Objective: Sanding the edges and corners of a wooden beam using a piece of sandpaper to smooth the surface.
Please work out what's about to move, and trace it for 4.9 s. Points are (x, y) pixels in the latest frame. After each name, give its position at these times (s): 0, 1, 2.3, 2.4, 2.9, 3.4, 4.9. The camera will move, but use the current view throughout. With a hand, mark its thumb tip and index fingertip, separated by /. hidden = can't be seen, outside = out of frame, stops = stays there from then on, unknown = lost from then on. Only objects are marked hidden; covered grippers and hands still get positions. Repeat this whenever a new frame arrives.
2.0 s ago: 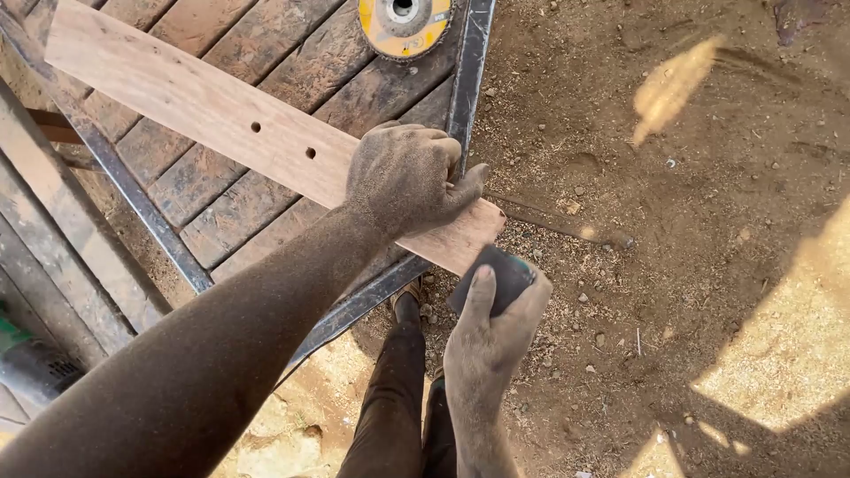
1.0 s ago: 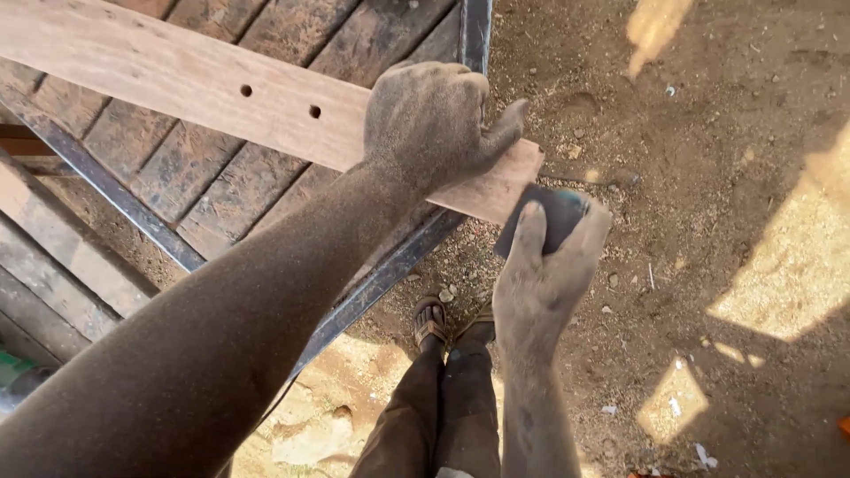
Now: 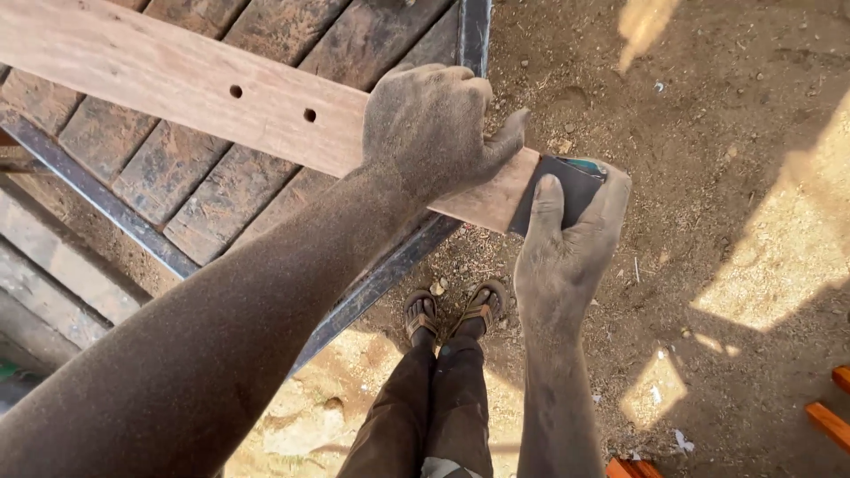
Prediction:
folded dark sandpaper: (559, 195) (544, 231) (529, 260) (539, 236) (545, 223) (568, 194) (568, 189)
left hand: (526, 115)/(474, 119) (523, 107)/(468, 132) (520, 111)/(469, 123) (522, 108)/(469, 120) (514, 107)/(468, 124) (503, 111)/(469, 125) (500, 97)/(463, 123)
right hand: (555, 175)/(577, 168) (540, 212)/(563, 212) (527, 245)/(536, 240) (538, 220)/(553, 211) (545, 208)/(565, 202) (562, 178)/(574, 162) (559, 171)/(570, 163)

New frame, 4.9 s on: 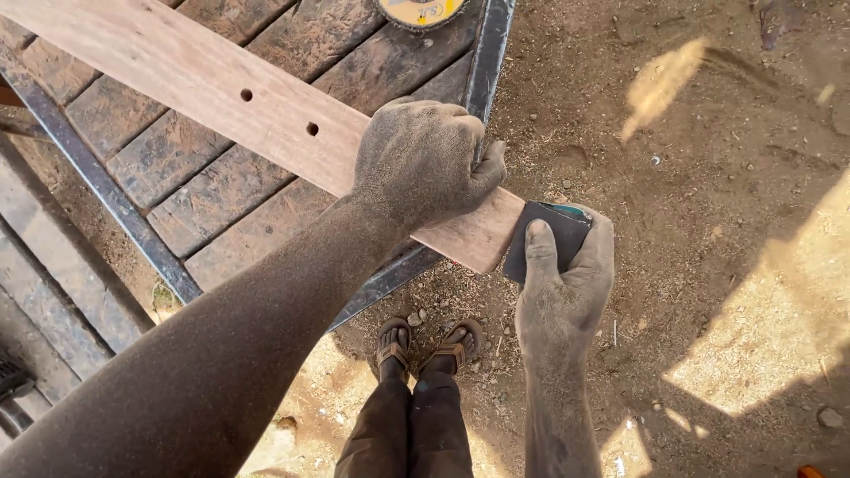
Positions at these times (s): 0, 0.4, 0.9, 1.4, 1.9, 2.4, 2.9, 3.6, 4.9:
pale wooden beam with holes: (262, 112) (263, 113) (274, 115) (269, 113) (266, 109) (265, 109) (291, 143) (312, 140) (299, 84)
folded dark sandpaper: (550, 240) (537, 287) (512, 300) (521, 289) (530, 258) (552, 227) (521, 388) (534, 407) (536, 279)
left hand: (499, 143)/(460, 161) (493, 142)/(454, 165) (487, 142)/(450, 163) (490, 143)/(454, 159) (490, 142)/(457, 158) (493, 142)/(458, 158) (525, 200)/(472, 181) (527, 281)/(536, 194) (518, 112)/(471, 150)
right hand: (543, 221)/(555, 216) (542, 277)/(539, 282) (514, 286)/(512, 286) (519, 276)/(542, 257) (529, 241)/(542, 231) (551, 209)/(571, 198) (520, 383)/(524, 359) (535, 401)/(530, 393) (534, 266)/(551, 250)

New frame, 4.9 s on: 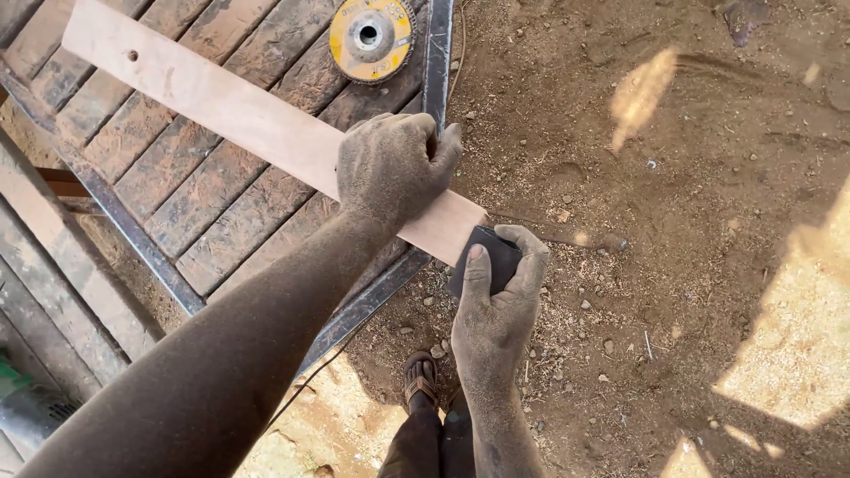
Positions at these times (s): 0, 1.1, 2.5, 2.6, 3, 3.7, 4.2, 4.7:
folded dark sandpaper: (487, 262) (484, 274) (485, 255) (484, 255) (489, 256) (499, 236) (468, 265) (486, 249)
right hand: (482, 250)/(498, 235) (480, 261)/(501, 244) (480, 242)/(502, 231) (479, 247)/(500, 235) (486, 239)/(505, 226) (495, 220)/(517, 207) (462, 250)/(483, 240) (481, 235)/(505, 223)

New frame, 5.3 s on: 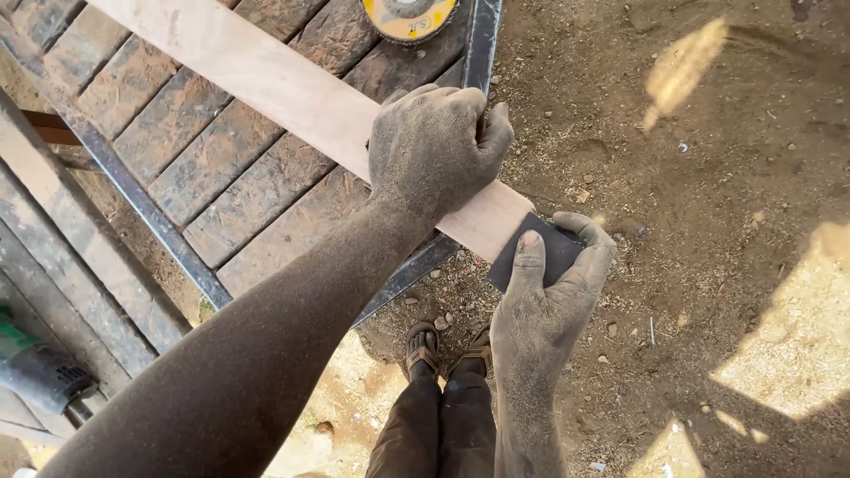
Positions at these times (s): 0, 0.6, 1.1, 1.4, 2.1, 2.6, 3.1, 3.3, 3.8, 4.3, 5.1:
pale wooden beam with holes: (297, 96) (297, 100) (299, 94) (300, 93) (302, 103) (303, 111) (310, 114) (322, 123) (332, 117) (330, 103) (325, 103)
folded dark sandpaper: (539, 254) (542, 253) (555, 228) (558, 221) (537, 262) (492, 350) (533, 380) (532, 343) (503, 281) (519, 276) (523, 285)
right hand: (539, 237)/(558, 222) (541, 236)/(563, 223) (555, 213)/(580, 197) (555, 215)/(579, 199) (537, 248)/(557, 237) (484, 344)/(509, 316) (539, 373)/(550, 341) (526, 336)/(532, 318) (505, 278)/(499, 256) (489, 271)/(504, 252) (508, 282)/(516, 248)

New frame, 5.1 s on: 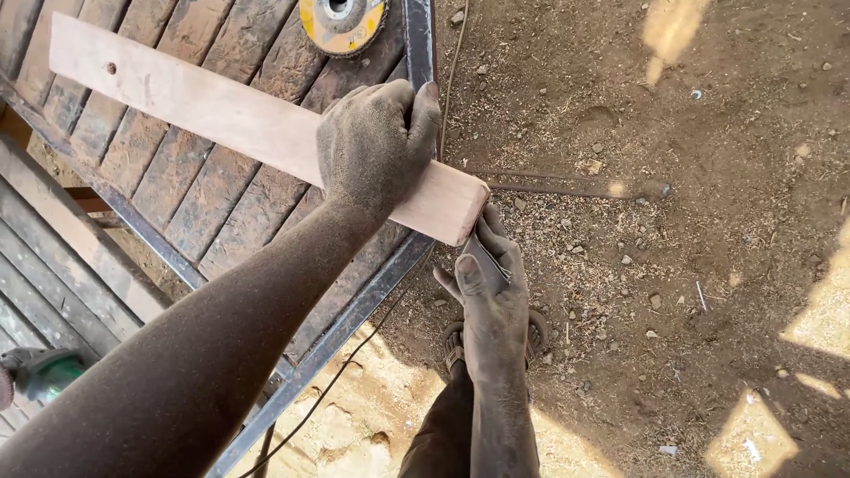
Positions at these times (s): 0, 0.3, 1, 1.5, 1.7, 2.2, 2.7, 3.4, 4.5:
pale wooden beam with holes: (263, 127) (249, 114) (256, 127) (261, 122) (260, 123) (259, 122) (265, 120) (251, 114) (271, 116)
folded dark sandpaper: (485, 263) (461, 271) (464, 273) (458, 276) (464, 261) (463, 264) (464, 265) (513, 256) (485, 237)
right hand: (463, 262)/(476, 228) (457, 255)/(509, 218) (448, 260)/(480, 233) (458, 268)/(481, 237) (459, 262)/(495, 223) (464, 285)/(484, 226) (457, 272)/(480, 231) (514, 267)/(531, 255) (487, 229)/(500, 190)

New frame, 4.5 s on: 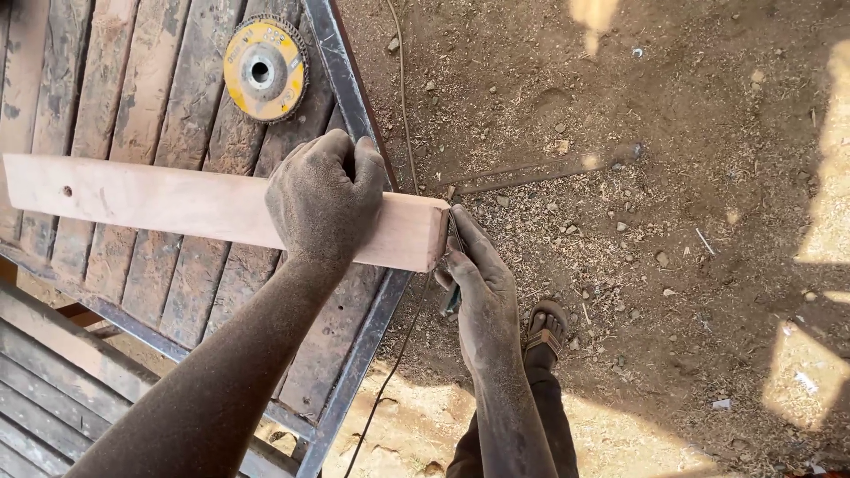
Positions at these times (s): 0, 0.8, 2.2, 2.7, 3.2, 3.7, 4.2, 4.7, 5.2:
folded dark sandpaper: (454, 259) (446, 253) (452, 245) (446, 253) (395, 307) (481, 277) (451, 252) (447, 265) (448, 238)
right hand: (452, 252)/(457, 210) (450, 272)/(452, 218) (459, 278)/(458, 221) (444, 304)/(453, 239) (404, 345)/(397, 287) (496, 276)/(504, 257) (440, 258)/(461, 221) (444, 282)/(453, 237) (459, 276)/(461, 212)

